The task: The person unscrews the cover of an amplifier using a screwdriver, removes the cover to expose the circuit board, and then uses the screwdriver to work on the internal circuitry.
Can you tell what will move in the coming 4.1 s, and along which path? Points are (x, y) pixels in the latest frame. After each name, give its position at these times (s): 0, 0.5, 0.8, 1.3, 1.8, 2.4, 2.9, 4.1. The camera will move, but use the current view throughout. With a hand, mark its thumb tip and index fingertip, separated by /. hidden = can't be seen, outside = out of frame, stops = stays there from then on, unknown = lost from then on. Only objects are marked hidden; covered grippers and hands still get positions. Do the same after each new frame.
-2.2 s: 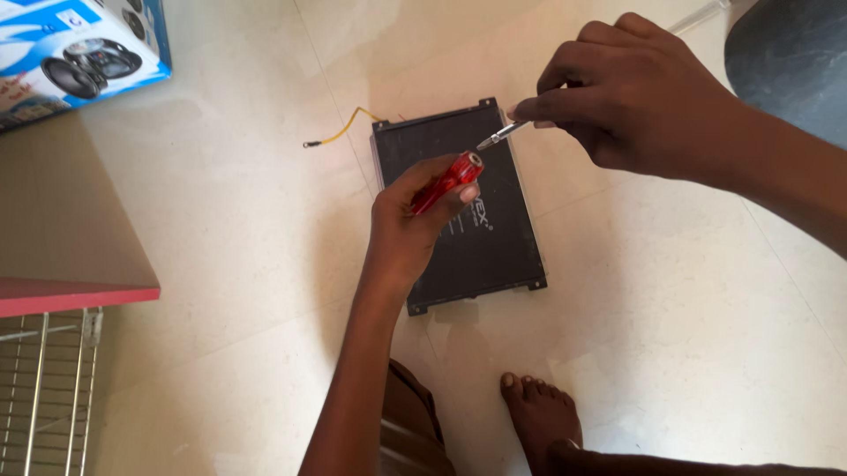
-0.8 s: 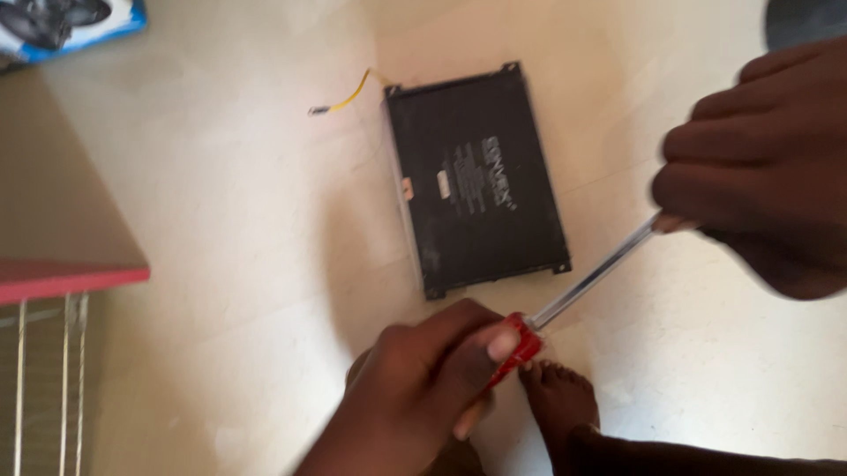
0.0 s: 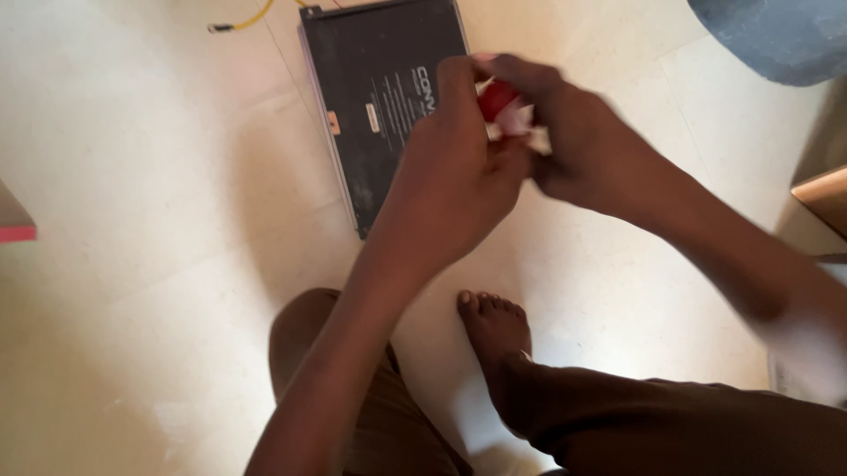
red-handled screwdriver: (498, 100) (543, 126) (554, 127) (539, 132) (535, 135) (540, 175) (535, 175) (525, 155)
left hand: (505, 150)/(479, 94) (460, 211)/(497, 171) (456, 218)/(495, 175) (456, 218)/(490, 178) (457, 218)/(491, 182) (473, 230)/(457, 178) (473, 227)/(459, 177) (477, 212)/(470, 205)
right hand: (512, 161)/(501, 60) (543, 124)/(585, 75) (554, 122)/(595, 83) (538, 133)/(581, 90) (527, 145)/(568, 92) (571, 120)/(558, 157) (564, 128)/(535, 185) (586, 134)/(539, 134)

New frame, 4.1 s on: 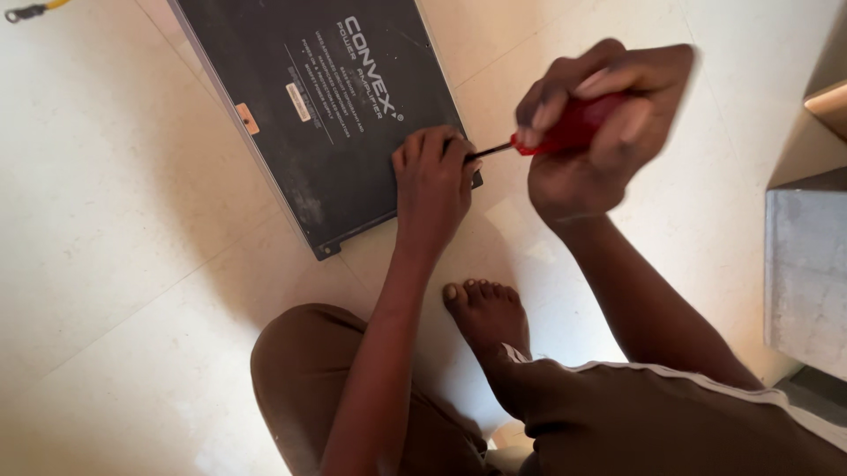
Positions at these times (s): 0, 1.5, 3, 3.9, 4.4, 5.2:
red-handled screwdriver: (545, 136) (498, 154) (488, 77) (623, 50) (470, 100) (266, 139)
left hand: (478, 167)/(469, 158) (453, 159)/(458, 138) (445, 143)/(442, 136) (412, 126)/(408, 127) (246, 200)/(238, 202) (297, 186)/(252, 143)
right hand: (649, 120)/(571, 99) (535, 93)/(503, 91) (458, 89)/(470, 65) (566, 75)/(577, 57) (417, 122)/(430, 97) (287, 108)/(298, 120)

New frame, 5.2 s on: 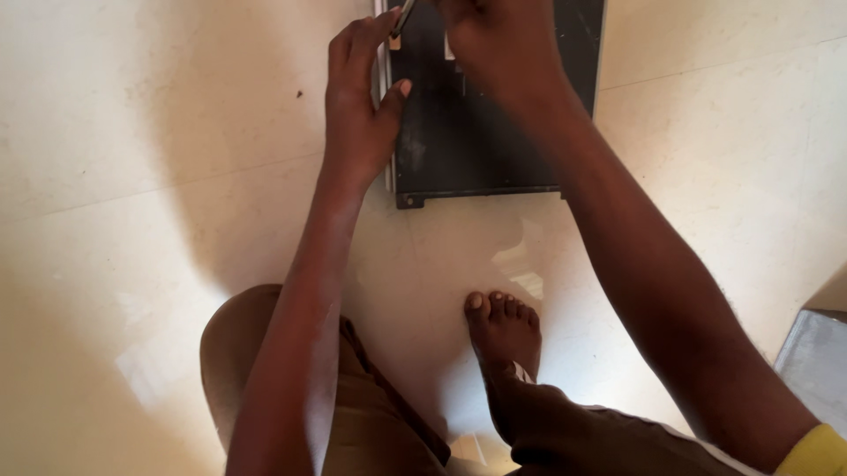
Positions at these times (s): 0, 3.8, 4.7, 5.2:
red-handled screwdriver: (408, 11) outside outside outside
left hand: (406, 85)/(394, 9) (468, 88)/(414, 110) (465, 83)/(412, 73) (455, 73)/(400, 38)
right hand: outside/(444, 2) outside unknown

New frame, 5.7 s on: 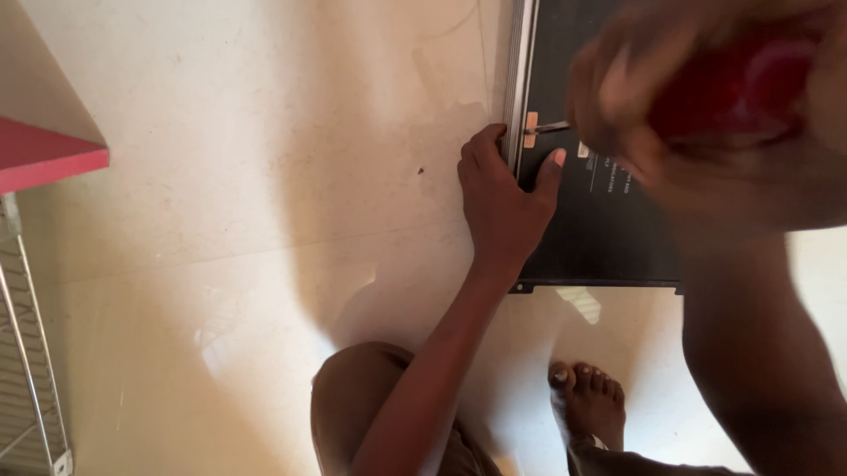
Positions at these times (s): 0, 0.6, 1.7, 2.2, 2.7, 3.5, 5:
red-handled screwdriver: (668, 106) (629, 136) (674, 15) (693, 28) (701, 67) outside outside
left hand: (559, 156)/(499, 125) (556, 155)/(498, 125) (562, 177)/(551, 126) (563, 143)/(552, 128) (557, 162)/(549, 143) (562, 154)/(547, 141) (451, 160)/(460, 148)
right hand: outside/(659, 133) (806, 101)/(705, 62) (569, 408)/(572, 384) (569, 399)/(574, 381) (579, 392)/(589, 374) (579, 390)/(589, 368) (590, 382)/(600, 370)

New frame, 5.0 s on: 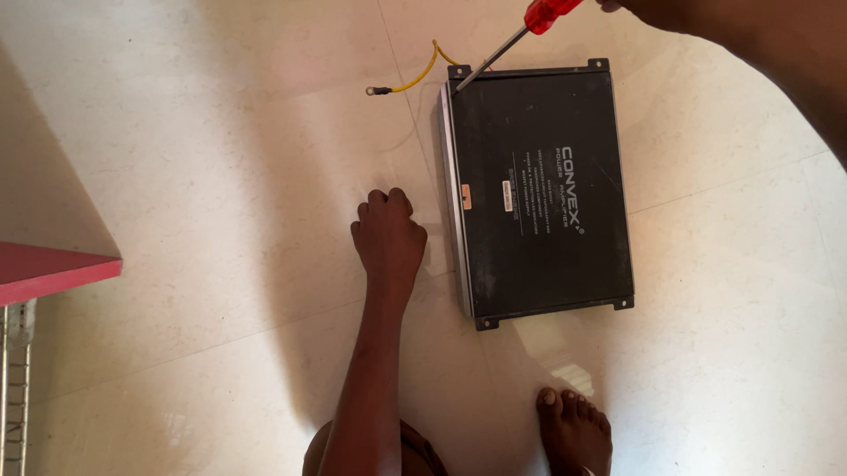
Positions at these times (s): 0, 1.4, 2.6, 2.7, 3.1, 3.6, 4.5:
red-handled screwdriver: (537, 19) (496, 7) (500, 16) (498, 13) (512, 17) (502, 10) (485, 21)
left hand: (399, 225)/(404, 215) (459, 181)/(431, 185) (486, 201)/(472, 159) (486, 201)/(472, 160) (484, 202)/(470, 162) stops
right hand: (549, 403)/(555, 393) (546, 401)/(550, 390) (538, 406)/(541, 391) (536, 408)/(539, 389) (537, 410)/(539, 389) (533, 406)/(537, 388) (529, 400)/(534, 390)

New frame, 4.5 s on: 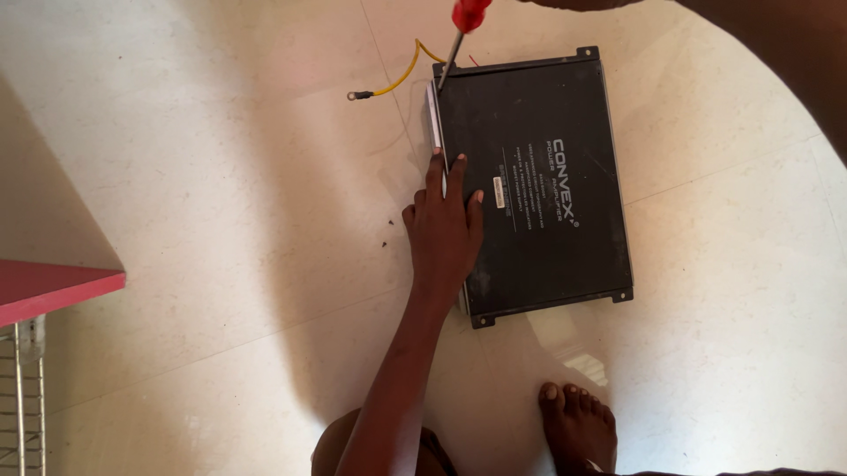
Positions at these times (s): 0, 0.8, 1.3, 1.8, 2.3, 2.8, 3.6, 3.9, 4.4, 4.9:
red-handled screwdriver: (466, 17) (504, 10) (479, 46) (492, 34) (798, 156) (713, 267) (722, 201) stops
black Convex amplifier: (529, 188) (529, 188) (529, 188) (529, 188) (529, 188) (529, 188) (520, 141) (576, 63) (554, 77) (585, 77)
left hand: (477, 195)/(458, 160) (453, 83)/(443, 78) (442, 104)/(429, 95) (427, 95)/(414, 87) (355, 253)/(348, 266) (337, 268)/(329, 276) (388, 117)/(392, 134) (334, 102)/(340, 78) (338, 114)/(344, 72) (362, 90)/(357, 68)
right hand: (552, 398)/(557, 388) (535, 381)/(543, 381) (454, 35)/(468, 40) (499, 22)/(504, 30) (751, 166)/(760, 165) (661, 259)/(687, 241) (672, 64)/(607, 96) (705, 86)/(680, 50) (665, 109)/(640, 100) (721, 98)/(692, 52)

